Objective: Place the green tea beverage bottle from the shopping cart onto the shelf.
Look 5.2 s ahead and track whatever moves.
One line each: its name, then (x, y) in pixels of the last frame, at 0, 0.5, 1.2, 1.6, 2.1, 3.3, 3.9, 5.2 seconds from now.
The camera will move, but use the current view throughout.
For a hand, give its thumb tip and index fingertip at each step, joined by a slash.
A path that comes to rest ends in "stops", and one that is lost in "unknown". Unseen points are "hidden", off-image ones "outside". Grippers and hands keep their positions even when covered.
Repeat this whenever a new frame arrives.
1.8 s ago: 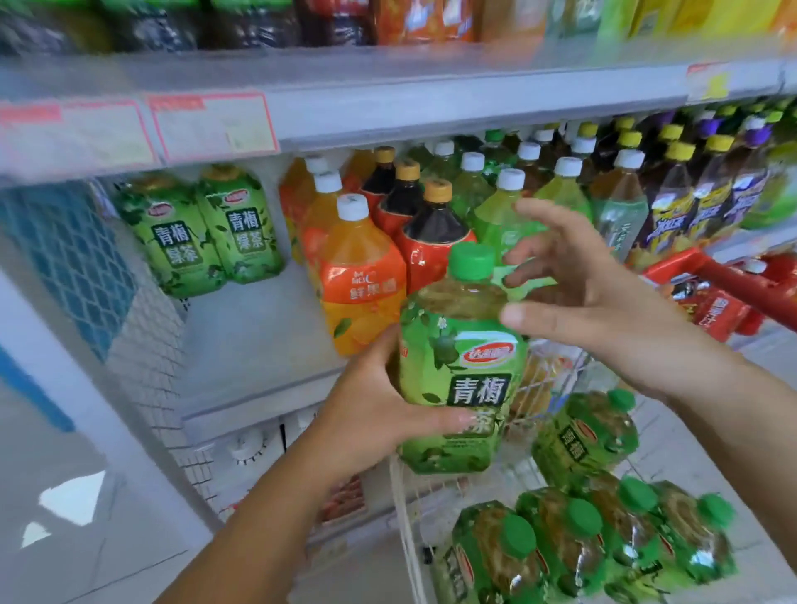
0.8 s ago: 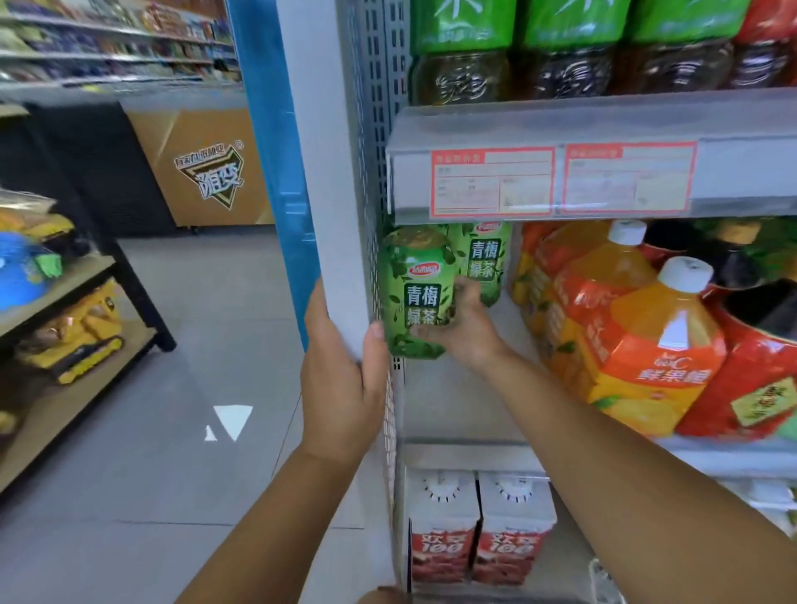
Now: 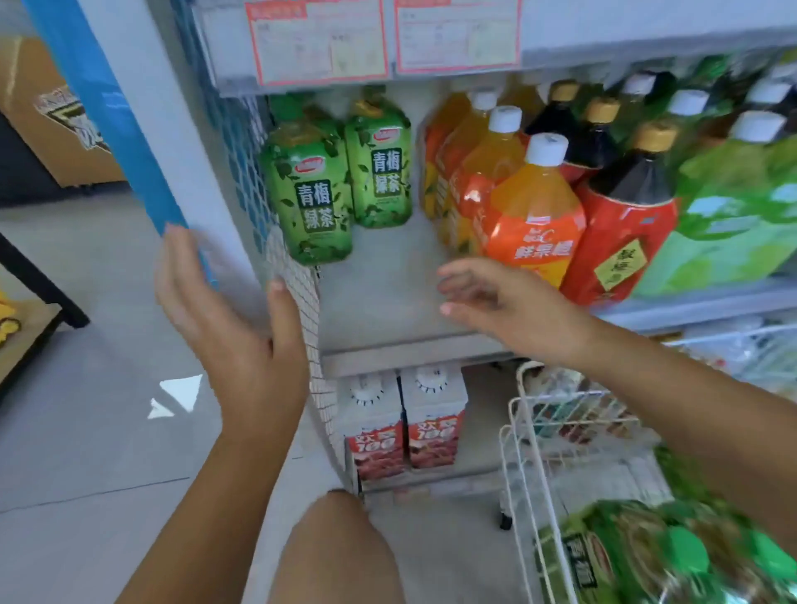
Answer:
green tea bottle: (616, 558) (625, 575) (656, 399) (432, 262) (387, 209) (379, 174) stops
green tea bottle: (685, 476) (685, 476) (685, 476) (685, 476) (685, 476) (685, 476) (755, 454) (352, 246)
left hand: (271, 283)/(194, 238) (654, 462)/(683, 440) (710, 473)/(697, 290) (426, 273)/(365, 122) (245, 202)/(150, 147) (503, 340)/(488, 281) (659, 459)/(676, 417) (229, 241)/(162, 185)
right hand: (441, 313)/(434, 278) (693, 571)/(678, 524) (789, 420)/(792, 233) (402, 318)/(444, 222) (369, 229)/(411, 180) (703, 322)/(694, 295) (765, 417)/outside (332, 297)/(362, 218)

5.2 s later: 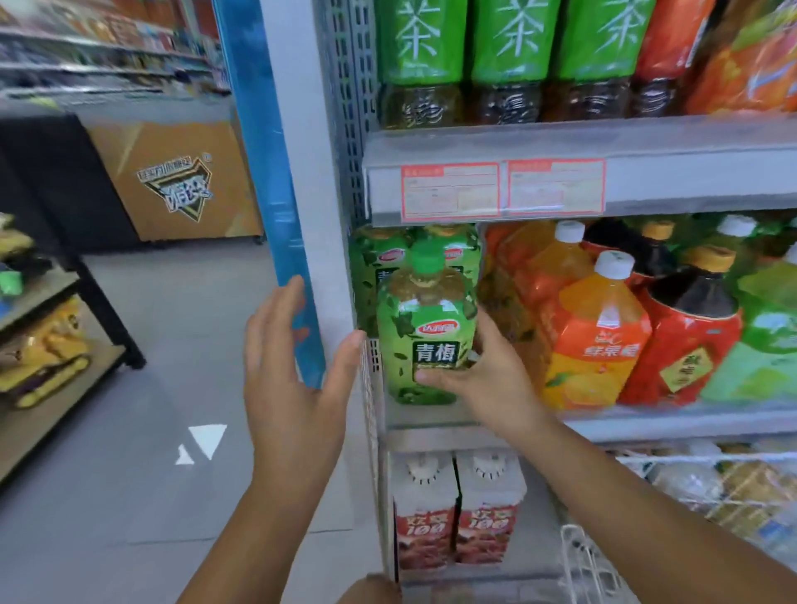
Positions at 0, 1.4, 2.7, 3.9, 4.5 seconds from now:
green tea bottle: (426, 329) (381, 294) stops
green tea bottle: outside outside (500, 338) (455, 297) (455, 297)
left hand: (354, 330)/(305, 281) outside (508, 378)/(462, 269) (475, 433)/(463, 374) outside
right hand: (414, 377)/(442, 307) outside (487, 393)/(515, 311) (572, 419)/(555, 381) outside

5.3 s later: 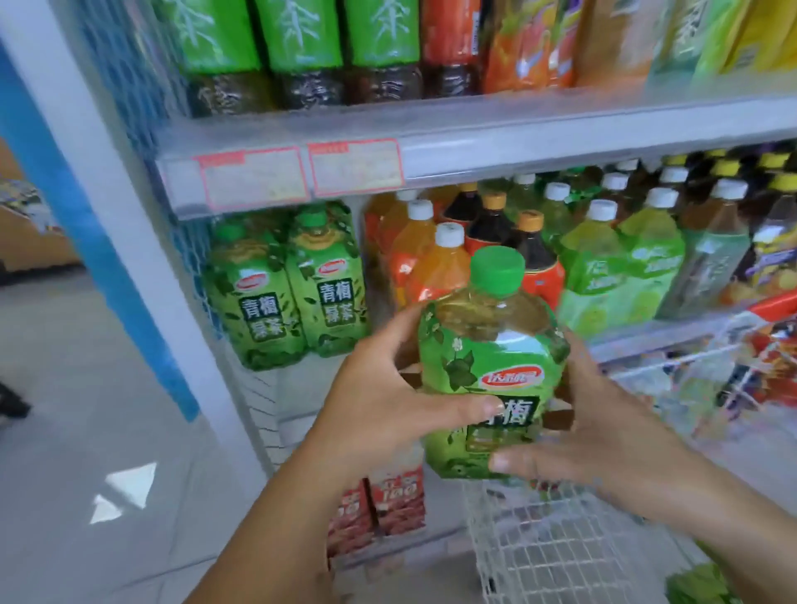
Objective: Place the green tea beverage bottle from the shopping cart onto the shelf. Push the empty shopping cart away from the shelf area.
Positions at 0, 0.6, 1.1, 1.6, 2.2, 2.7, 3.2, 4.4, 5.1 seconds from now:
green tea bottle: (491, 371) (274, 334) (249, 332) (257, 338) stops
green tea bottle: (704, 585) (704, 585) (704, 585) (704, 585) (792, 601) (699, 501) (382, 369) (335, 313) (337, 331)
left hand: (499, 414)/(473, 312) (187, 347)/(164, 302) (191, 349)/(175, 301) (522, 441)/(525, 399) (633, 531)/(653, 492) (667, 565)/(664, 437) (418, 422)/(385, 313) (219, 358)/(185, 326) outside/(409, 532)
right hand: (491, 463)/(508, 304) (270, 368)/(309, 284) (232, 368)/(279, 305) (621, 420)/(604, 397) (796, 575)/outside (690, 482)/(677, 453) (374, 439)/(405, 339) (331, 347)/(368, 293) (664, 447)/(620, 408)

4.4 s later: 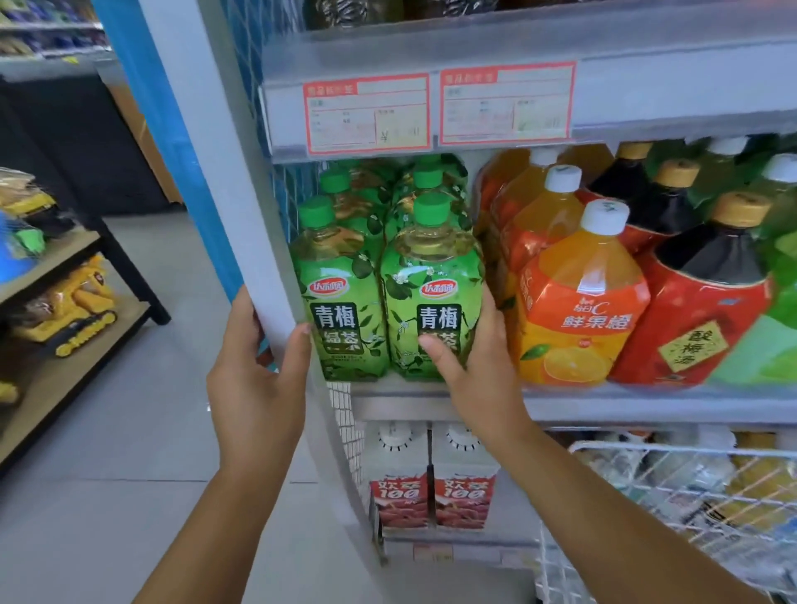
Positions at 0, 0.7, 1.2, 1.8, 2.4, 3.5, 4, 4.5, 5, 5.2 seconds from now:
green tea bottle: (432, 295) (430, 315) (430, 315) (430, 315) (430, 315) (430, 315) hidden hidden hidden hidden
white wire shopping cart with red handle: (673, 523) (673, 523) (673, 523) (673, 523) outside outside outside hidden hidden hidden
right hand: (421, 334)/(474, 276) outside unknown

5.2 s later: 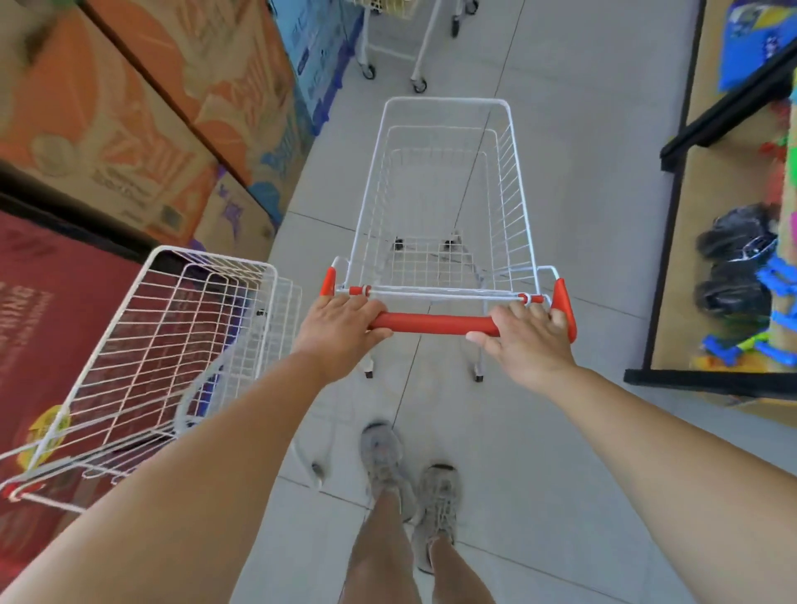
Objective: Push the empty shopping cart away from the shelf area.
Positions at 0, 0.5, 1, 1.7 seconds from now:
white wire shopping cart with red handle: (445, 214) (390, 108) (307, 103) (282, 109)
left hand: (388, 326)/(381, 314) (331, 172)/(327, 168) (236, 173)/(237, 169) (202, 170)/(193, 136)
right hand: (470, 330)/(493, 327) (405, 172)/(426, 171) (308, 152)/(335, 155) (284, 157)/(294, 141)

